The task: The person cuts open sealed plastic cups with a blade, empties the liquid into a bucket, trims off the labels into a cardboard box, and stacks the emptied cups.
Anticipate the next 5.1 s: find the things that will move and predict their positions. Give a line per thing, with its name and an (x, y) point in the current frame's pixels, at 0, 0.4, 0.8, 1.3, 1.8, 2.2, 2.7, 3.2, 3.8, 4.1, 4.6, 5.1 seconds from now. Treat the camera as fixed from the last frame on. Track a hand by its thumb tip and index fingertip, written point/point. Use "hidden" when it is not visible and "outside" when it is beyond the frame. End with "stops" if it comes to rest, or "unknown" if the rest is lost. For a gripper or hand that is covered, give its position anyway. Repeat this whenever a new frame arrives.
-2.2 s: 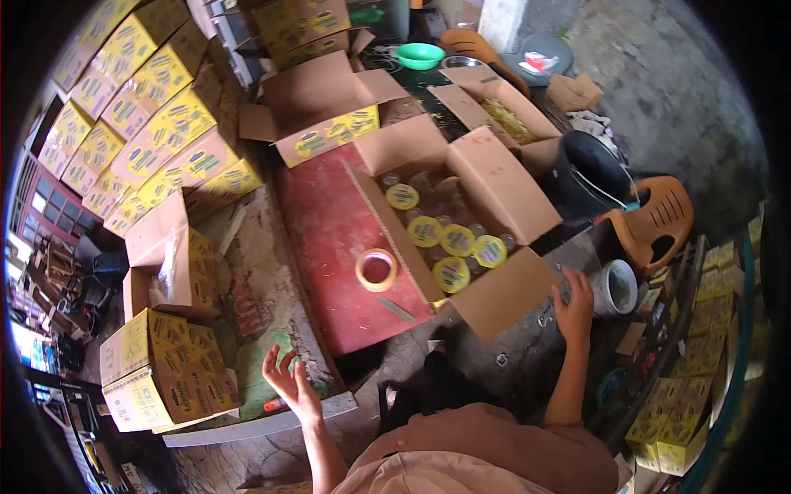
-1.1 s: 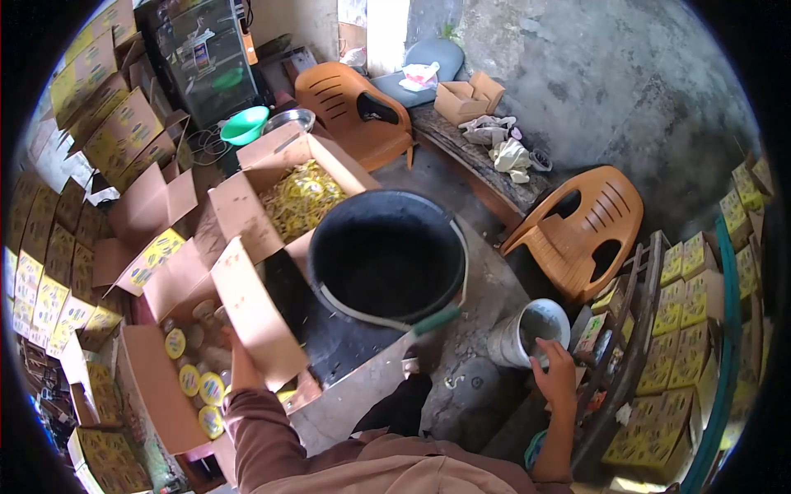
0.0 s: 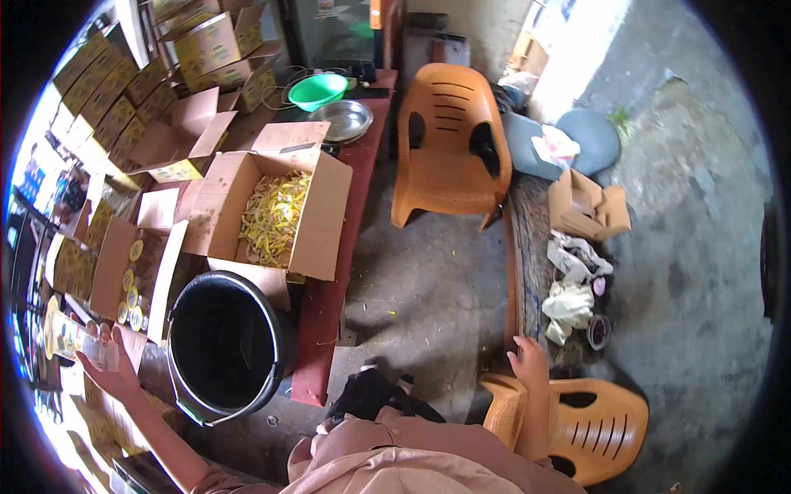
clear plastic cup with yellow lemon lid: (79, 341) (224, 289) (256, 223) (238, 277) (166, 333) (187, 341) (193, 341) (194, 342) (194, 343) (196, 342) (206, 334) (206, 332)
flat metal cutter blade: (298, 147) (298, 147) (298, 147) (289, 151) (291, 151) (293, 146) (165, 309) (182, 334) (193, 321) (185, 305) (198, 328) (202, 329)
left hand: (83, 350)/(83, 322) (238, 315)/(210, 261) (257, 224)/(255, 220) (247, 262)/(224, 281) (179, 314)/(159, 334) (200, 324)/(179, 344) (203, 324)/(182, 337) (202, 326)/(180, 336) (202, 327)/(182, 339) (208, 323)/(181, 340) (221, 320)/(194, 326) (221, 320)/(194, 327)
right hand: (511, 354)/(517, 339) (417, 231)/(415, 220) (355, 158)/(354, 157) (298, 149)/(299, 145) (299, 150)/(300, 146) (297, 147)/(296, 148) (174, 290)/(163, 298) (197, 313)/(182, 326) (207, 294)/(194, 310) (190, 279)/(180, 296) (201, 304)/(198, 323) (205, 305)/(202, 322)

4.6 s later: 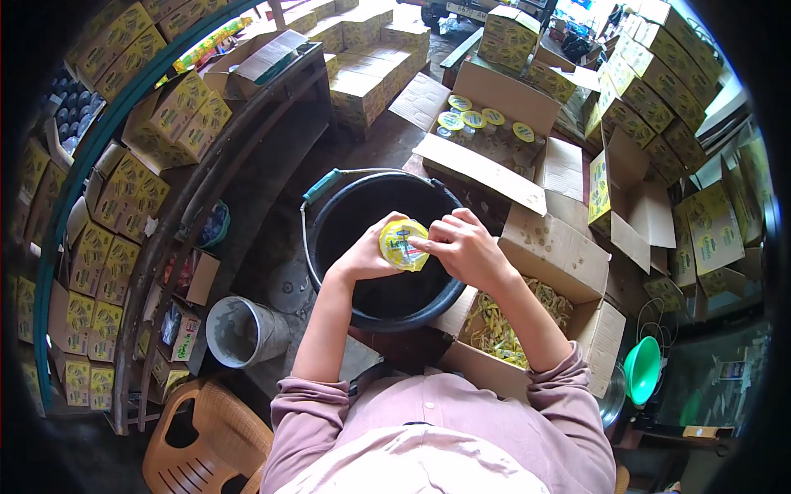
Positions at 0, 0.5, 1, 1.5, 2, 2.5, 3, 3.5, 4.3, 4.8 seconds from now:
clear plastic cup with yellow lemon lid: (402, 245) (404, 245) (403, 245) (372, 251) (352, 242) (351, 214) (371, 229) (364, 268) (361, 287) (365, 289)
flat metal cutter blade: (407, 242) (408, 243) (431, 241) (556, 338) (573, 385) (520, 406) (495, 422) (484, 435) (500, 427) (532, 376)
left hand: (413, 269)/(414, 229) (413, 269)/(414, 228) (412, 267)/(411, 230) (387, 263)/(391, 225) (355, 268)/(361, 233) (348, 240)/(364, 204) (364, 248)/(383, 202) (352, 280)/(372, 246) (348, 298)/(362, 277) (354, 299)/(358, 274)
right hand: (436, 252)/(412, 246) (435, 255)/(415, 247) (458, 249)/(444, 242) (557, 350)/(558, 337) (568, 396)/(572, 384) (508, 413)/(520, 405) (485, 426)/(493, 422) (473, 438)/(486, 433) (487, 430)/(497, 425) (522, 380)/(535, 370)

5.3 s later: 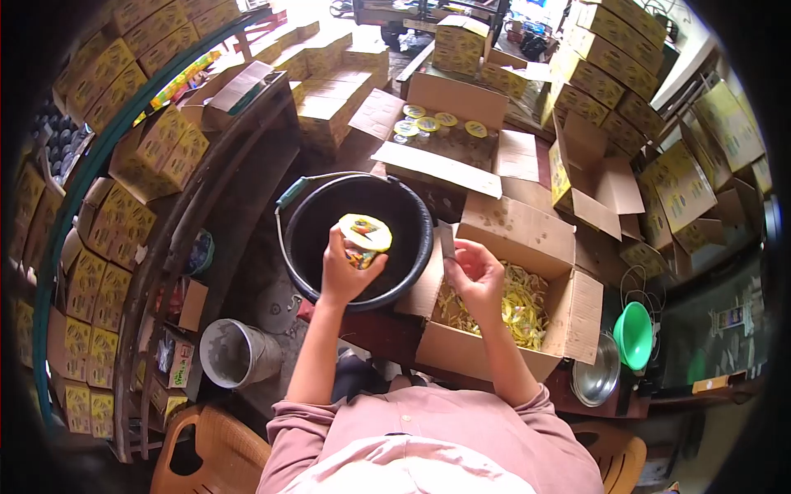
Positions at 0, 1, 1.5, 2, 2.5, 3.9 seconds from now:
clear plastic cup with yellow lemon lid: (362, 242) (364, 246) (369, 242) (377, 238) (376, 254) (379, 227)
flat metal cutter blade: (447, 243) (383, 241) (381, 233) (391, 229) (392, 228) (393, 218)
left hand: (379, 253)/(357, 230) (380, 253)/(350, 232) (378, 255)/(353, 231) (387, 257)/(372, 228) (376, 265)/(388, 236) (386, 248)/(377, 217)
right hand: (445, 264)/(450, 245) (408, 253)/(398, 241) (405, 241)/(385, 211) (416, 236)/(397, 203) (409, 234)/(393, 202) (410, 222)/(394, 193)

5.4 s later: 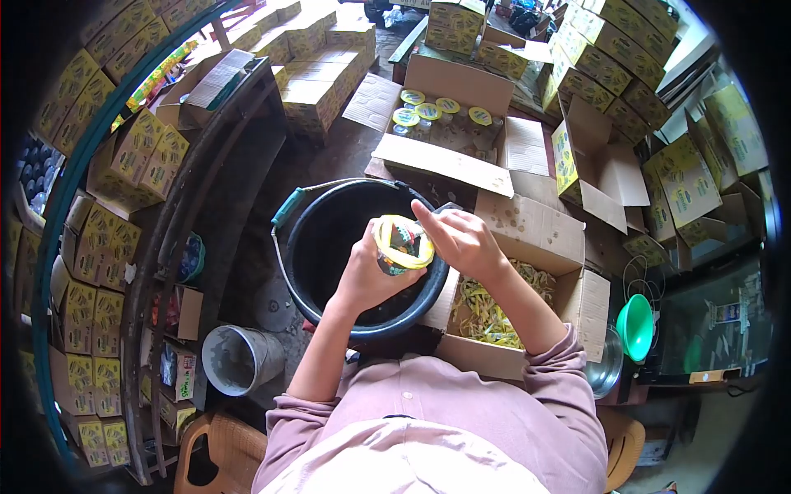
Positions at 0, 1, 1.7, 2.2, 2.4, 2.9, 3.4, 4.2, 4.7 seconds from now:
clear plastic cup with yellow lemon lid: (400, 246) (395, 280) (388, 269) (376, 261) (377, 256) (392, 254) stops
flat metal cutter blade: (418, 240) (450, 242) (525, 320) (427, 252) (419, 245) (427, 232) (425, 231) (422, 239) (431, 233)
left hand: (417, 270)/(402, 226) (394, 318)/(422, 269) (405, 285)/(389, 249) (402, 279)/(366, 235) (403, 274)/(366, 229) (415, 275)/(384, 229) (413, 277)/(387, 226) (408, 279)/(382, 228) (409, 283)/(388, 228)
right hand: (428, 232)/(415, 199) (459, 239)/(455, 229) (538, 330)/(535, 310) (427, 269)/(431, 259) (420, 259)/(422, 252) (429, 247)/(432, 235) (430, 248)/(430, 233) (431, 255)/(426, 241) (434, 251)/(437, 239)

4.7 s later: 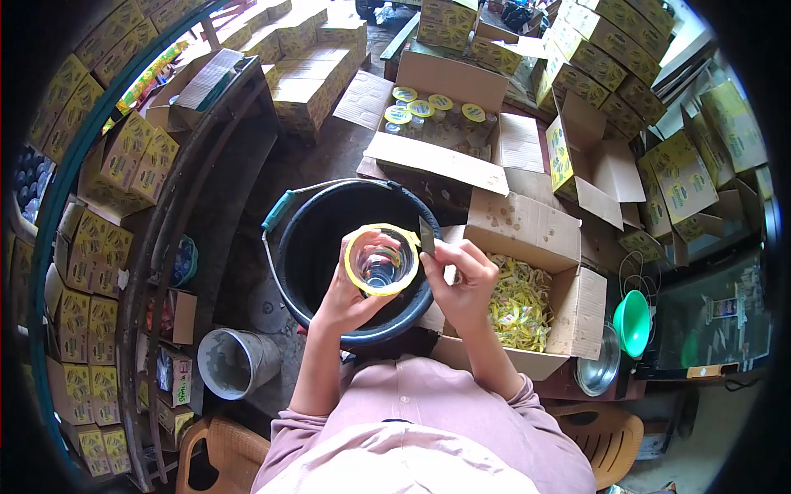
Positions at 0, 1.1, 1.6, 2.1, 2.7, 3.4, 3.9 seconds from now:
clear plastic cup with yellow lemon lid: (381, 261) (391, 276) (400, 282) (408, 282) (408, 316) (420, 338) (421, 333)
flat metal cutter blade: (426, 237) (428, 251) (435, 253) (459, 276) (456, 309) (464, 312) (463, 331)
left hand: (404, 289)/(382, 233) (407, 309)/(393, 247) (414, 317)/(405, 252) (439, 315)/(405, 251) (445, 343)/(392, 289) (441, 365)/(409, 305) (423, 353)/(412, 301)
right hand: (429, 255)/(432, 243) (432, 266)/(435, 253) (439, 268)/(441, 255) (453, 292)/(460, 284) (446, 323)/(455, 321) (459, 322)/(468, 316) (463, 342)/(468, 337)

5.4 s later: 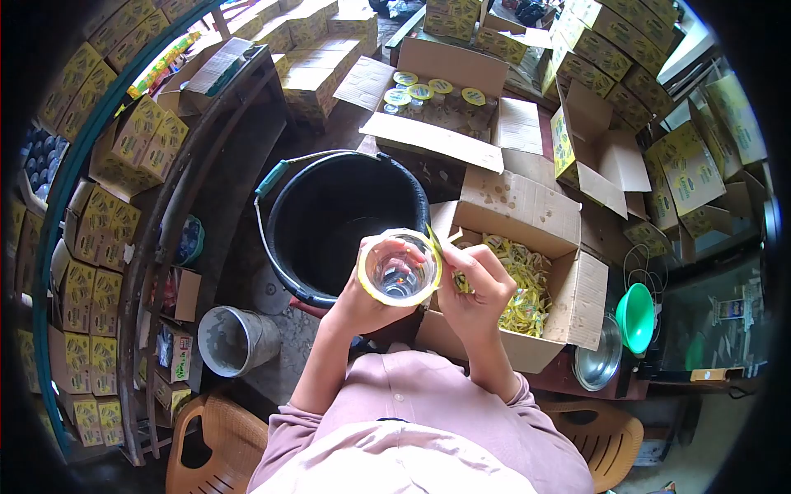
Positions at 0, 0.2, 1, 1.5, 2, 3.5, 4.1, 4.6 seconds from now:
clear plastic cup with yellow lemon lid: (399, 268) (400, 262) (512, 299) (544, 297) (534, 300) (527, 287) (527, 278) (529, 284)
flat metal cutter blade: (435, 242) (438, 233) (548, 286) (578, 294) (574, 283) stops
left hand: (421, 298)/(404, 246) (419, 289)/(406, 238) (508, 330)/(515, 275) (549, 327)/(556, 274) (531, 330)/(542, 276) (538, 320)/(529, 263) (536, 309)/(529, 260) (531, 312)/(534, 264)
right hand: (441, 258)/(442, 244) (443, 250)/(445, 239) (541, 302)/(549, 296) (571, 307)/(581, 300) (567, 298)/(578, 287) (562, 293)/(572, 289) stops

